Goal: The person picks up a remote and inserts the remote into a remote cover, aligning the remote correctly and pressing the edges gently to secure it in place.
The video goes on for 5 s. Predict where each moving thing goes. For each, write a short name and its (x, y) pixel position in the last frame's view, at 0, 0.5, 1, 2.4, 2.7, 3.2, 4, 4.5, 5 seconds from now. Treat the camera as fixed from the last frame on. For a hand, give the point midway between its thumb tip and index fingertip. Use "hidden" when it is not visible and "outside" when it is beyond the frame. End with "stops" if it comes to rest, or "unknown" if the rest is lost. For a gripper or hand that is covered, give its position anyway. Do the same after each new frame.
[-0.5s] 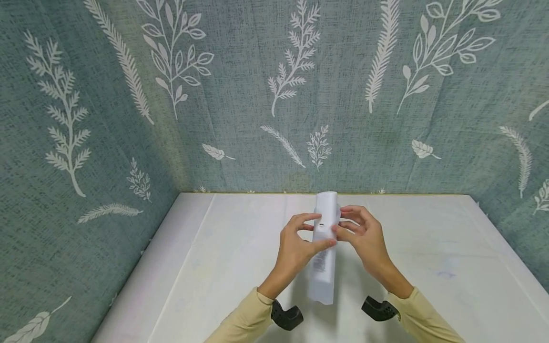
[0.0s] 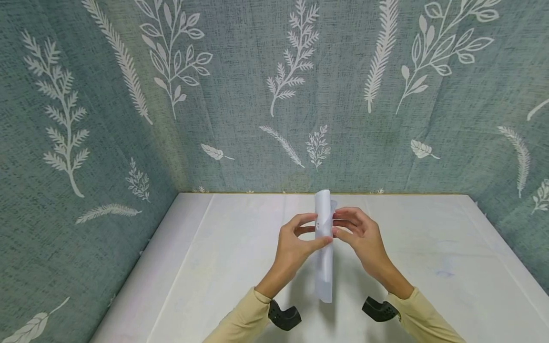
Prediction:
white remote control: (323, 244) (325, 242) (324, 242) (332, 259) (328, 259) (326, 261) (326, 262) (328, 266) (333, 266)
translucent silicone remote cover: (324, 251) (326, 248) (323, 247) (332, 264) (328, 267) (326, 275) (326, 271) (328, 276) (333, 275)
left hand: (317, 226) (313, 223) (312, 224) (316, 232) (310, 225) (309, 224) (309, 230) (311, 235) (315, 233)
right hand: (326, 220) (327, 218) (329, 216) (334, 211) (332, 217) (333, 231) (332, 225) (330, 219) (332, 219)

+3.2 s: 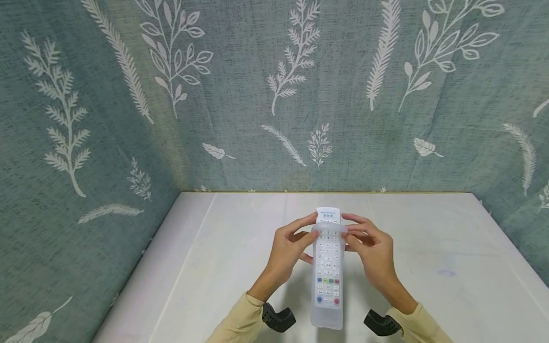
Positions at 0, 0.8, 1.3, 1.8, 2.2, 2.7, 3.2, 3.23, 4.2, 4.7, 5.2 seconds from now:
translucent silicone remote cover: (328, 274) (328, 271) (330, 276) (335, 275) (330, 270) (330, 273) (328, 265) stops
left hand: (311, 223) (310, 229) (313, 235) (317, 232) (309, 227) (309, 226) (307, 222) (307, 221) (316, 226) (318, 229) (312, 225)
right hand: (335, 230) (334, 225) (331, 219) (334, 219) (336, 231) (334, 232) (330, 227) (329, 227) (324, 235) (333, 231) (334, 232)

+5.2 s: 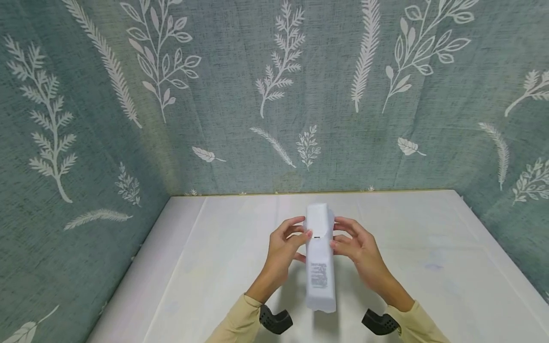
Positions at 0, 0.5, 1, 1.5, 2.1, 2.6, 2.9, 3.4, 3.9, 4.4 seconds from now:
left hand: (302, 224) (304, 225) (302, 227) (299, 235) (300, 233) (299, 222) stops
right hand: (323, 230) (324, 234) (320, 234) (317, 224) (315, 229) (319, 233) (319, 239) (315, 232) (317, 219) (314, 222)

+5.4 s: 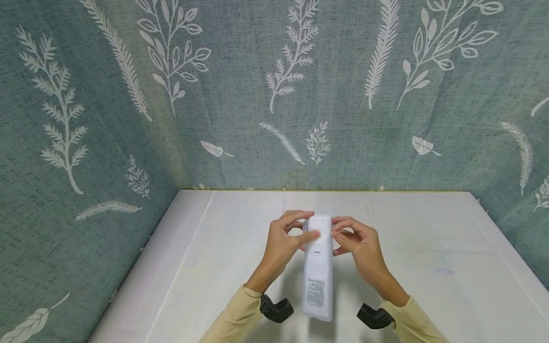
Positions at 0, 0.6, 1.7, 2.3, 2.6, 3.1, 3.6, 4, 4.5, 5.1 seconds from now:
white remote control: (318, 265) (324, 262) (329, 268) (329, 265) (323, 257) (325, 258) (326, 260) (325, 258) (328, 258) (327, 262)
translucent silicone remote cover: (318, 270) (324, 267) (330, 273) (329, 270) (322, 262) (324, 263) (325, 264) (324, 262) (327, 260) (326, 265)
left hand: (309, 222) (305, 223) (313, 224) (315, 225) (313, 227) (314, 229) (315, 234) (314, 234) (317, 237) (318, 237)
right hand: (325, 231) (325, 220) (329, 228) (330, 226) (330, 228) (327, 229) (326, 238) (325, 238) (329, 243) (331, 235)

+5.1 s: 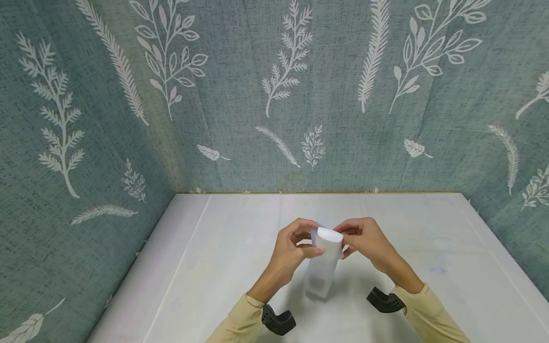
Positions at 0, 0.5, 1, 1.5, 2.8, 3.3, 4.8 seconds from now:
white remote control: (323, 262) (320, 263) (318, 261) (322, 261) (332, 270) (327, 269) (326, 254)
translucent silicone remote cover: (323, 265) (320, 264) (318, 261) (322, 261) (332, 270) (327, 269) (326, 253)
left hand: (314, 237) (312, 237) (310, 233) (312, 232) (313, 238) (307, 232) (315, 254)
right hand: (327, 236) (329, 225) (331, 231) (328, 229) (330, 232) (328, 232) (332, 223)

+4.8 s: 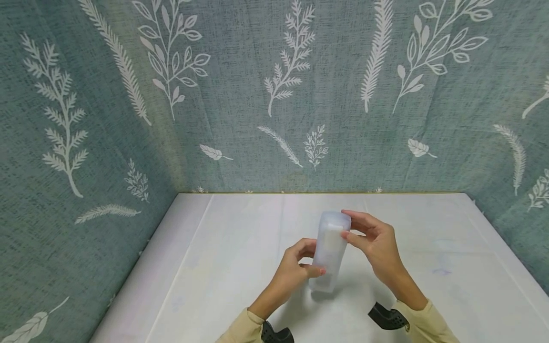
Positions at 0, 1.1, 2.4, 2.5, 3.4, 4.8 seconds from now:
white remote control: (329, 254) (328, 249) (328, 275) (328, 275) (325, 272) (325, 263)
translucent silicone remote cover: (329, 253) (328, 248) (329, 278) (329, 278) (325, 275) (325, 264)
left hand: (317, 254) (311, 268) (305, 237) (305, 235) (303, 224) (310, 219)
right hand: (334, 223) (335, 237) (338, 280) (336, 281) (328, 285) (326, 272)

